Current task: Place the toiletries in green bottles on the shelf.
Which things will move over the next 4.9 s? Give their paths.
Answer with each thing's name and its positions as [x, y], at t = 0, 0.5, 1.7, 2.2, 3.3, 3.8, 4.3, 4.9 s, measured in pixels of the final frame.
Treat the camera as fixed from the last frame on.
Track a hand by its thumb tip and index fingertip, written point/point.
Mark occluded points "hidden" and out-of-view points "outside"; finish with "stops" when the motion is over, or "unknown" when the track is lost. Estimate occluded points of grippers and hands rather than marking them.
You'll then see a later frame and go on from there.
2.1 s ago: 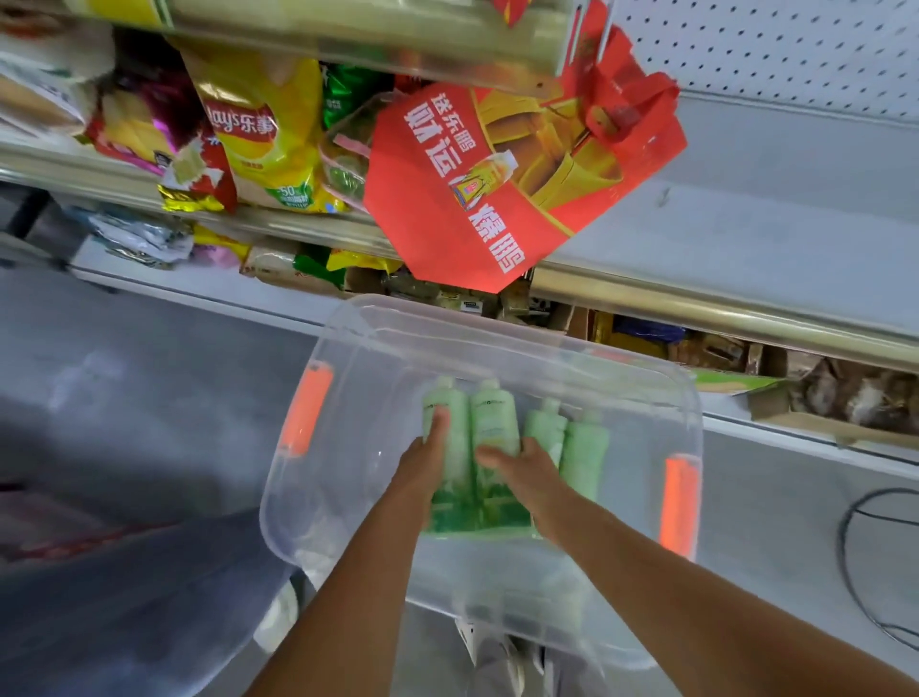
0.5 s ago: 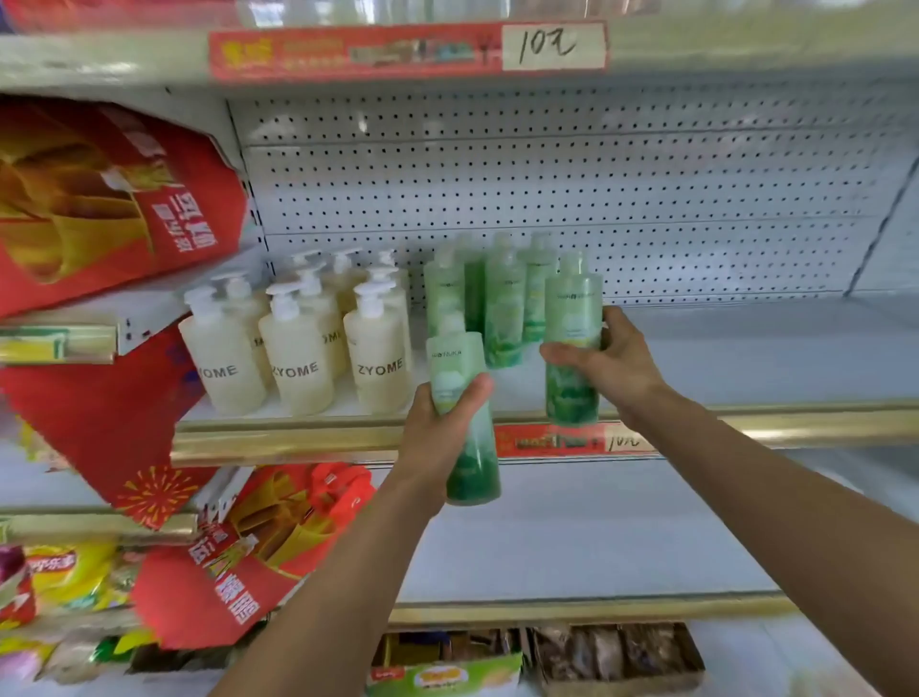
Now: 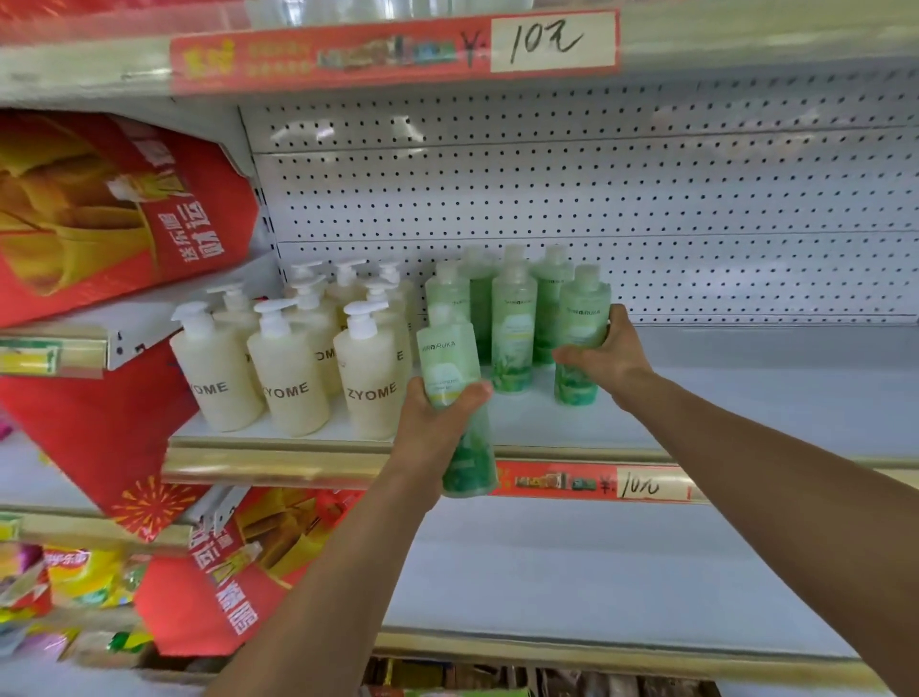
green bottle: [457, 405] [461, 382] [445, 362] stops
green bottle: outside outside outside outside outside outside outside [399, 579]
green bottle: outside outside outside outside outside outside outside [498, 484]
left hand: [487, 385]/[459, 379] [503, 387]/[456, 364] [431, 476]/[391, 413] outside outside outside outside [419, 532]/[418, 539]
right hand: [552, 355]/[587, 322] [561, 356]/[590, 331] [492, 455]/[492, 405] outside/[230, 696] outside outside outside [473, 486]/[494, 447]

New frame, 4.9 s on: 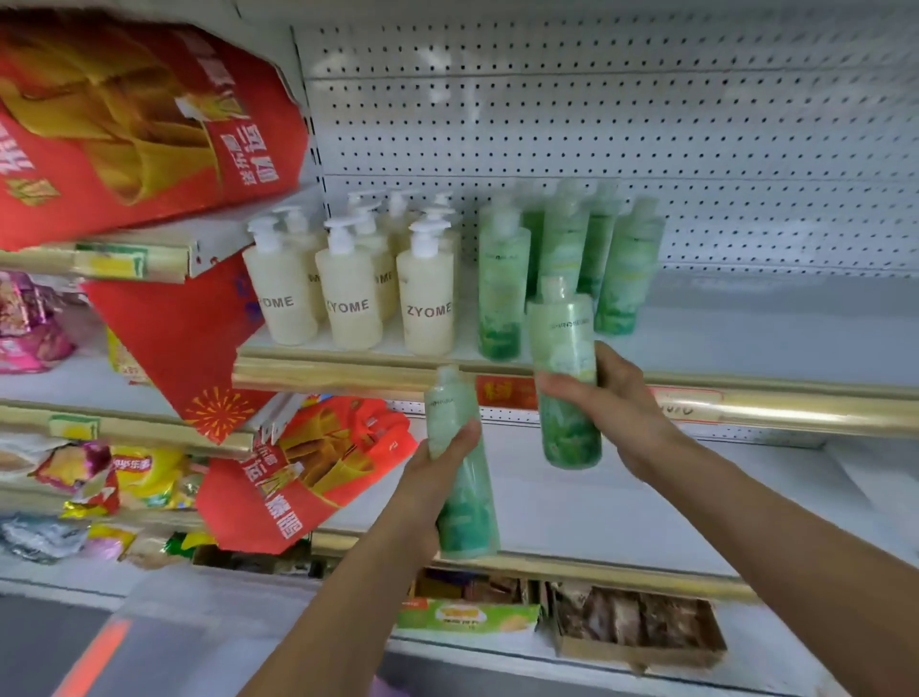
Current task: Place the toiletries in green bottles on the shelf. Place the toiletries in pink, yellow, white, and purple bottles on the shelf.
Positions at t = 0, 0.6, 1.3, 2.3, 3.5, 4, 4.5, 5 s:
green bottle: [461, 464] [499, 413] [621, 342] [651, 285] hidden hidden hidden [661, 291]
green bottle: [564, 374] [568, 280] [558, 286] stops
left hand: [481, 425]/[473, 438] [524, 380]/[499, 385] [656, 341]/[601, 304] [595, 282]/[593, 218] outside outside/[903, 679] outside outside
right hand: [536, 381]/[551, 353] [543, 297]/[565, 270] [599, 291]/[608, 259] [646, 264]/[663, 220] outside outside outside outside

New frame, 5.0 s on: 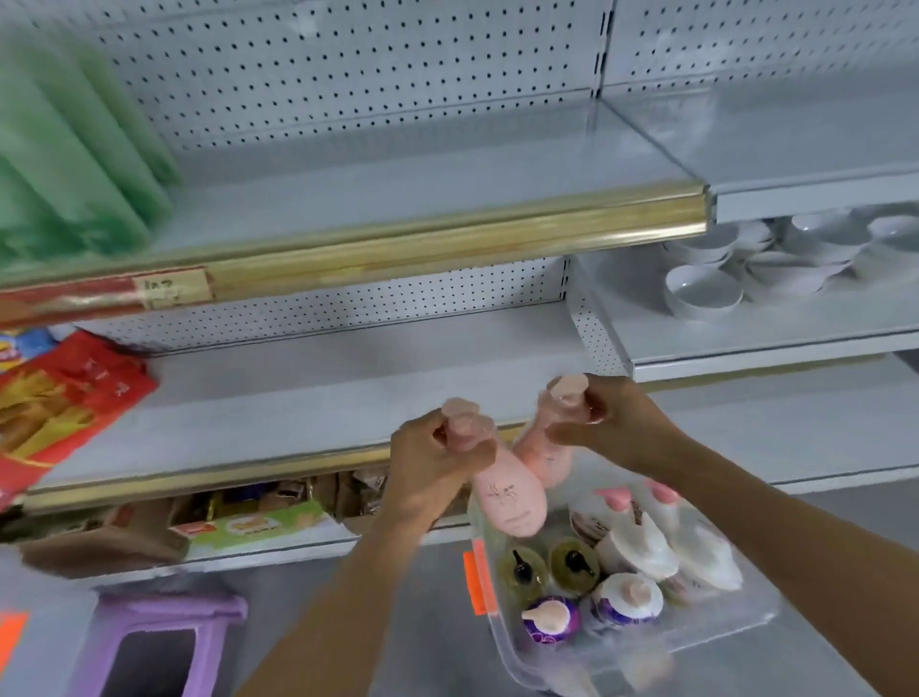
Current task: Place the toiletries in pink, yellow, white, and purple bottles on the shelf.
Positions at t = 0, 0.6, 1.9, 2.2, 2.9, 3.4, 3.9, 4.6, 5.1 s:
pink pump bottle: [500, 477] [214, 382] [107, 224] [58, 135] [125, 130] [114, 117] stops
pink pump bottle: [551, 435] [306, 265] [178, 98] [177, 79] stops
left hand: [487, 456]/[483, 427] [195, 294]/[182, 300] [89, 144]/[82, 160] [37, 47]/[23, 48] [95, 52]/outside [111, 99]/[39, 0] [467, 393]/[449, 340] [511, 562]/[518, 548] [522, 556]/[518, 549]
right hand: [552, 437]/[557, 415] [261, 194]/[252, 150] [103, 24]/outside [110, 194]/[92, 154] [160, 195]/[177, 164] [194, 137]/[195, 71] [551, 371]/[550, 336] [575, 559]/[571, 544] [576, 557]/[570, 543]

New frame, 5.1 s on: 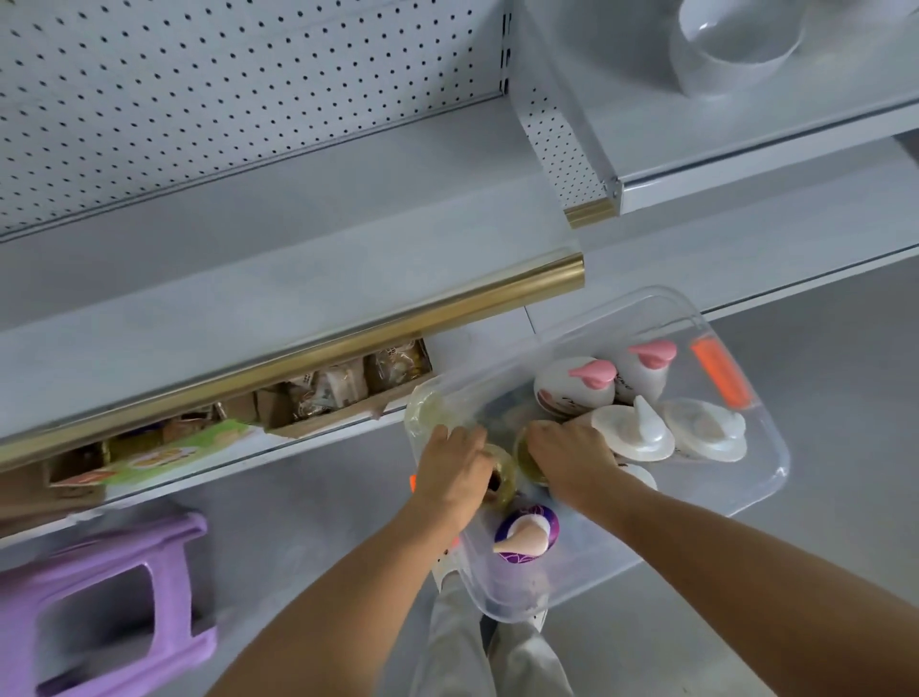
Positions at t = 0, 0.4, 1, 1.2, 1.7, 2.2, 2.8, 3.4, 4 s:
yellow bottle with black pump: [492, 476] [475, 462] [70, 664] hidden hidden hidden hidden hidden hidden
yellow bottle with black pump: [533, 453] [557, 446] hidden hidden hidden hidden outside outside outside
left hand: [484, 469]/[478, 457] [493, 446]/[463, 454] outside unknown
right hand: [550, 461]/[541, 443] [587, 430]/[570, 400] unknown

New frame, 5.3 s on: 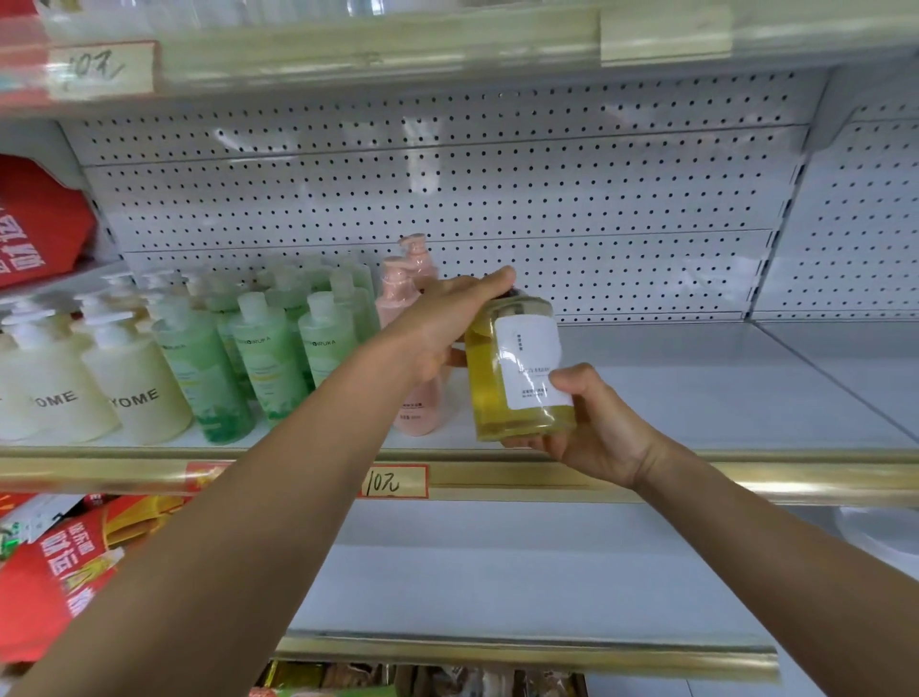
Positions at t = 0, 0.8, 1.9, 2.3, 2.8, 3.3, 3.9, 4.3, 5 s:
yellow bottle with black pump: [518, 368] [492, 391] [474, 390] stops
white Dove bottle with pink pump: hidden hidden outside outside outside outside outside outside [699, 562]
white Dove bottle with pink pump: hidden hidden outside outside outside outside outside outside [860, 462]
left hand: [517, 273]/[510, 298] [492, 318]/[485, 331] [761, 658]/[735, 613] outside outside outside outside outside [697, 512]/[665, 510]
right hand: [538, 386]/[494, 380] [485, 425]/[494, 376] [851, 645]/[826, 609] outside outside outside outside outside [866, 412]/[833, 370]

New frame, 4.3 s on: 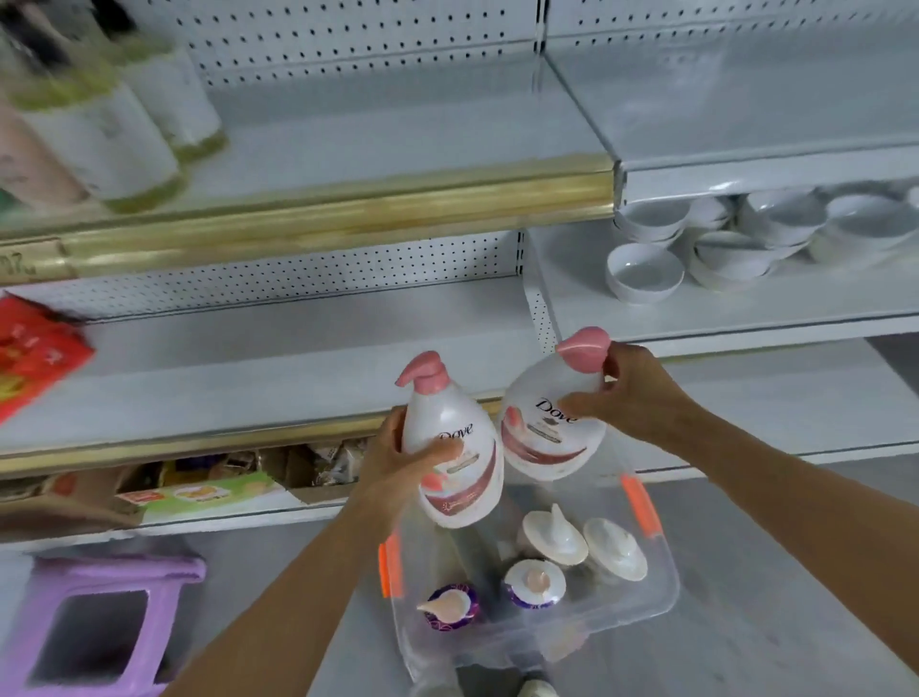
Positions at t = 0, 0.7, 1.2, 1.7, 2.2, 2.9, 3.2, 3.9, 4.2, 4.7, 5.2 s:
white Dove bottle with pink pump: [451, 451] [253, 278] [200, 233] [202, 221] [213, 204] [188, 76] [205, 46] [223, 87] [217, 89] [217, 89] hidden
white Dove bottle with pink pump: [554, 414] [398, 151] [303, 77] [308, 97] [294, 69] [299, 45] [299, 45] [299, 45] [299, 45] [299, 45] hidden
left hand: [465, 452]/[439, 411] [238, 220]/[245, 234] [168, 170]/[184, 189] [166, 159]/[183, 174] [169, 135]/[190, 155] [144, 9]/[154, 13] [162, 6]/outside [187, 65]/outside [223, 161]/[192, 101] [457, 479]/[454, 455] [561, 554]/[543, 502]
right hand: [561, 409]/[557, 368] [342, 37]/outside outside [230, 43]/outside [235, 24]/outside [214, 167]/[201, 103] [233, 151]/[242, 60] [249, 155]/[264, 66] [299, 141]/[290, 91] [544, 468]/[537, 446] [613, 581]/[626, 522]

